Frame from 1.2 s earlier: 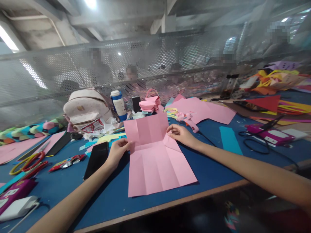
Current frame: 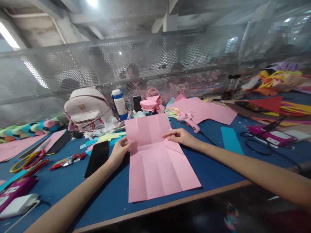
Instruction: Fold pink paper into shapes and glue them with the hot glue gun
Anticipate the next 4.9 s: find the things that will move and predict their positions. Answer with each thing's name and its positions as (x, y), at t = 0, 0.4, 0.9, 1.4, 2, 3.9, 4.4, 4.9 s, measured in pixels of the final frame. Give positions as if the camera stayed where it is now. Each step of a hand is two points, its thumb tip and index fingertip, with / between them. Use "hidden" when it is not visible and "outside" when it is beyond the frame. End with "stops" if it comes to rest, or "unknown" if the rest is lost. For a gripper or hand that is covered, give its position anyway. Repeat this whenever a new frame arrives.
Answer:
creased pink paper sheet: (155, 156) (156, 156) (155, 151) (157, 156) (153, 154) (147, 163) (146, 160) (146, 158)
left hand: (136, 141)/(136, 138) (138, 144)/(137, 139) (138, 144)/(138, 140) (140, 145)/(139, 144) (137, 142)/(134, 144) (136, 141)/(134, 139) unknown
right hand: (167, 139)/(162, 137) (167, 140)/(163, 138) (168, 136)/(163, 134) (166, 128)/(164, 117) (146, 125)/(153, 123) unknown

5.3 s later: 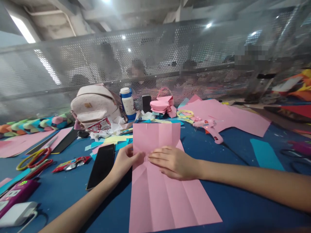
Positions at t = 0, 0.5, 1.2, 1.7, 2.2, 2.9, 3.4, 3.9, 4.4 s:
creased pink paper sheet: (161, 175) (163, 171) (160, 160) (161, 160) (162, 158) (163, 159) (166, 163) (170, 167) (171, 167)
left hand: (145, 152)/(143, 148) (143, 154)/(141, 153) (139, 145)/(135, 136) (142, 149)/(143, 137) (145, 153)/(142, 154) (146, 155)/(145, 157) (148, 157)/(149, 156) (148, 155)/(147, 158) (149, 153)/(147, 153)
right hand: (160, 171)/(149, 161) (160, 171)/(149, 161) (159, 174)/(148, 152) (159, 172)/(149, 153) (160, 168)/(150, 152) (160, 170)/(152, 156) (160, 159)/(156, 153) (165, 152)/(161, 150) (176, 159)/(171, 158)

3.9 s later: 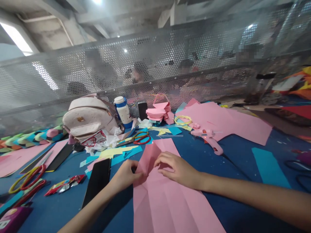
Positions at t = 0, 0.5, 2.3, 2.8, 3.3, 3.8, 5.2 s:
creased pink paper sheet: (166, 188) (167, 188) (173, 181) (174, 183) (173, 186) (179, 181) (167, 169)
right hand: (160, 171)/(155, 169) (172, 177)/(167, 176) (155, 157)/(160, 162) (149, 151)/(159, 161) (149, 149)/(158, 161) (162, 145)/(162, 148) (179, 154)/(191, 163)

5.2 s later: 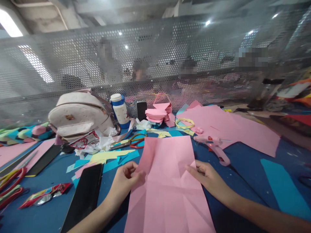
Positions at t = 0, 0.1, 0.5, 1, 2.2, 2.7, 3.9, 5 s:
creased pink paper sheet: (168, 183) (168, 183) (172, 185) (173, 191) (165, 203) (164, 207) (161, 213) (162, 212)
left hand: (145, 171)/(139, 175) (147, 174)/(141, 177) (151, 179)/(144, 181) (154, 179)/(150, 181) (154, 192)/(161, 190) (157, 202)/(166, 190) (152, 199)/(162, 187) (155, 199)/(164, 190)
right hand: (184, 166)/(196, 177) (184, 166)/(197, 177) (185, 169)/(195, 180) (183, 179)/(189, 186) (179, 164)/(190, 171) (167, 158)/(161, 156) (166, 187)/(165, 189) (181, 200)/(165, 189)

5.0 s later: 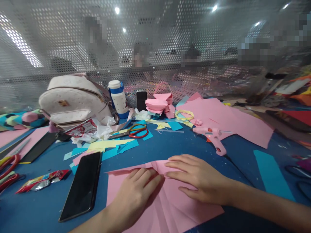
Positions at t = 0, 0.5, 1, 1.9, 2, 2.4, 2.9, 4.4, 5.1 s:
creased pink paper sheet: (162, 196) (161, 188) (162, 188) (160, 194) (160, 194) (160, 191) (160, 192) (160, 194) (159, 197)
left hand: (155, 185)/(164, 177) (147, 180)/(161, 168) (147, 183)/(162, 168) (147, 184)/(160, 167) (147, 184)/(160, 168) (152, 179)/(159, 171) (149, 180)/(159, 169) (145, 179)/(157, 159) (147, 181)/(157, 164)
right hand: (180, 185)/(166, 176) (170, 147)/(165, 146) (168, 145)/(164, 145) (165, 158)/(164, 162) (166, 158)/(164, 162) (165, 146)/(162, 148) (164, 154)/(161, 158) (163, 157)/(161, 161) (163, 167)/(165, 170)

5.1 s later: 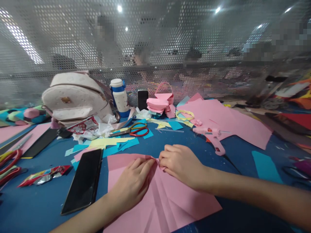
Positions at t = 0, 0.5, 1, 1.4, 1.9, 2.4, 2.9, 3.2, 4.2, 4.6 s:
creased pink paper sheet: (158, 194) (158, 195) (157, 195) (158, 195) (158, 195) (158, 178) (165, 157) (164, 161) (166, 163) (167, 166)
left hand: (147, 178)/(157, 162) (148, 177)/(157, 169) (150, 177)/(156, 171) (148, 177)/(157, 167) (151, 175)/(156, 172) (153, 147)/(151, 146) (145, 136)/(142, 135) (146, 141)/(146, 141) (147, 148)/(145, 146) (147, 147)/(143, 149)
right hand: (163, 164)/(164, 167) (163, 165)/(165, 172) (163, 173)/(164, 175) (173, 177)/(163, 177) (171, 177)/(164, 179) (179, 136)/(175, 125) (181, 140)/(175, 132) (178, 143)/(173, 136) (178, 144)/(174, 138) (177, 145)/(173, 140)

